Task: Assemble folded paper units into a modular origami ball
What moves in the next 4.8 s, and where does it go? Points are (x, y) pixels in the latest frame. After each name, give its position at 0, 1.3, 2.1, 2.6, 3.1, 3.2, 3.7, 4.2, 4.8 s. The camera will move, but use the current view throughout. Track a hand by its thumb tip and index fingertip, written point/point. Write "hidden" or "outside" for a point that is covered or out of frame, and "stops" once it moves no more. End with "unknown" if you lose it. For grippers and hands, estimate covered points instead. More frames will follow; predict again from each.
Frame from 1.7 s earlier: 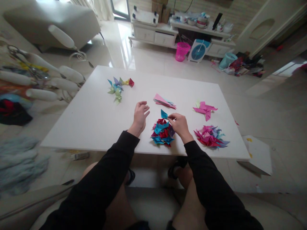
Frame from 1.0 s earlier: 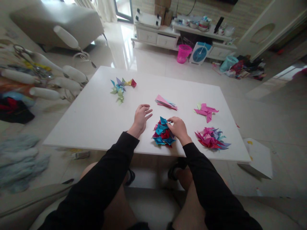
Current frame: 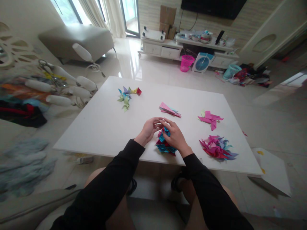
pale green origami crane: (126, 104) (126, 104) (126, 104) (126, 104) (126, 104) (126, 104) (126, 104) (128, 104) (178, 120)
left hand: (159, 120)/(162, 119) (158, 121)/(160, 119) (159, 122)/(161, 121) (160, 125)/(160, 123) (146, 120)/(143, 119) (145, 118)/(140, 117) (139, 108)/(133, 105) (137, 107)/(132, 105) (166, 126)/(169, 124)
right hand: (164, 132)/(159, 120) (165, 131)/(160, 121) (166, 131)/(160, 121) (165, 131)/(160, 123) (170, 129)/(166, 122) (172, 129)/(167, 123) (173, 129)/(169, 123) (174, 129)/(170, 124) (180, 124)/(177, 124)

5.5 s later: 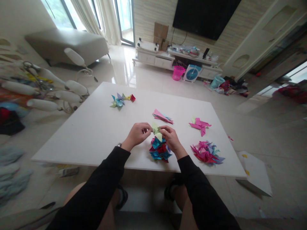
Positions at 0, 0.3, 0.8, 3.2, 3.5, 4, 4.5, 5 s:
pale green origami crane: (157, 132) (159, 134) (213, 135) (206, 147) stops
pale blue origami crane: hidden hidden hidden hidden (156, 135) (170, 128) (173, 131) (169, 129)
left hand: (150, 131)/(153, 134) (148, 131)/(151, 134) (152, 131)/(153, 135) (125, 112)/(125, 110) (147, 126)/(147, 123) (168, 130)/(167, 126) (171, 132)/(168, 128) (167, 131)/(165, 126)
right hand: (160, 130)/(160, 129) (162, 131)/(163, 131) (214, 137)/(215, 137) unknown

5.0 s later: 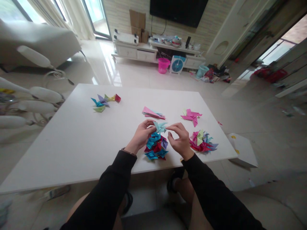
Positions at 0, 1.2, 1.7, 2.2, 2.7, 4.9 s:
pale blue origami crane: (160, 127) (163, 130) (213, 132) (207, 137) stops
left hand: (159, 129)/(155, 124) (159, 131)/(158, 129) (155, 131)/(156, 128) (156, 130)/(157, 128) (154, 127)/(157, 128) (101, 123)/(91, 109)
right hand: (170, 132)/(165, 130) (167, 134)/(167, 134) (215, 131)/(216, 132) (218, 130)/(220, 128) (174, 134)/(175, 120) unknown

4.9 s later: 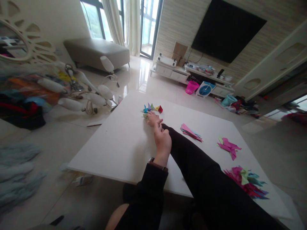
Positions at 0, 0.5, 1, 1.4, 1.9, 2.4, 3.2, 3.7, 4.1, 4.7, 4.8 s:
olive green origami crane: (145, 116) (151, 119) (201, 140) (200, 153) (193, 159) (194, 162) stops
left hand: (169, 132)/(162, 118) (169, 133)/(166, 123) (178, 137)/(175, 130) (183, 138)/(181, 133) (187, 139)/(184, 135) (185, 139)/(184, 135) (205, 153)/(200, 153) (197, 155)/(193, 156) stops

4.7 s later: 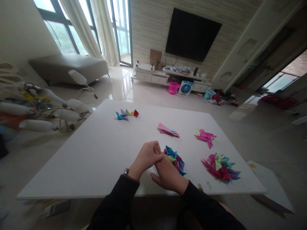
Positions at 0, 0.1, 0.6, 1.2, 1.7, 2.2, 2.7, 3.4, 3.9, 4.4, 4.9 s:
red origami crane: (136, 113) (136, 113) (136, 113) (136, 113) (136, 113) (136, 113) (136, 113) (137, 114) (148, 128) (183, 146) (181, 149)
left hand: (163, 153)/(159, 154) (163, 153)/(159, 153) (162, 153)/(159, 154) (163, 150)/(160, 152) (159, 143)/(158, 136) (151, 138)/(152, 133) (141, 134)/(141, 131) (144, 134)/(145, 131) (140, 133)/(141, 131) (157, 144)/(160, 143) (160, 142)/(162, 142)
right hand: (152, 174)/(149, 152) (153, 174)/(149, 152) (153, 173)/(148, 152) (154, 169)/(149, 152) (158, 152)/(157, 135) (141, 128)/(139, 122) (134, 123)/(134, 119) (136, 122)/(138, 119) (151, 130)/(148, 129) (185, 151)/(186, 150) (184, 154)/(182, 152)

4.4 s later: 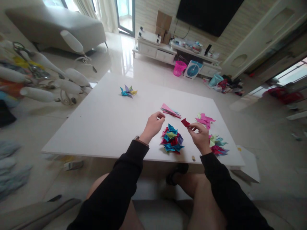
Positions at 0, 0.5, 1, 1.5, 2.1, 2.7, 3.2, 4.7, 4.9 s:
red origami crane: (186, 123) (184, 126) (182, 133) (182, 137) stops
yellow origami crane: (134, 93) (134, 93) (134, 93) (134, 93) (134, 93) (134, 93) (133, 94) (179, 126) (175, 132)
left hand: (162, 120)/(165, 119) (164, 119)/(166, 119) (165, 120)/(166, 120) (165, 120)/(167, 120) (163, 114)/(166, 118) (148, 108)/(149, 105) (146, 105)/(145, 102) (166, 120)/(168, 120) (165, 119)/(167, 119)
right hand: (187, 128)/(187, 128) (184, 131)/(183, 130) (183, 137)/(180, 135) (179, 132)/(177, 131) (163, 132)/(162, 114) (139, 104)/(138, 98) (133, 97)/(132, 94) (183, 132)/(181, 132) (181, 136)/(179, 137)

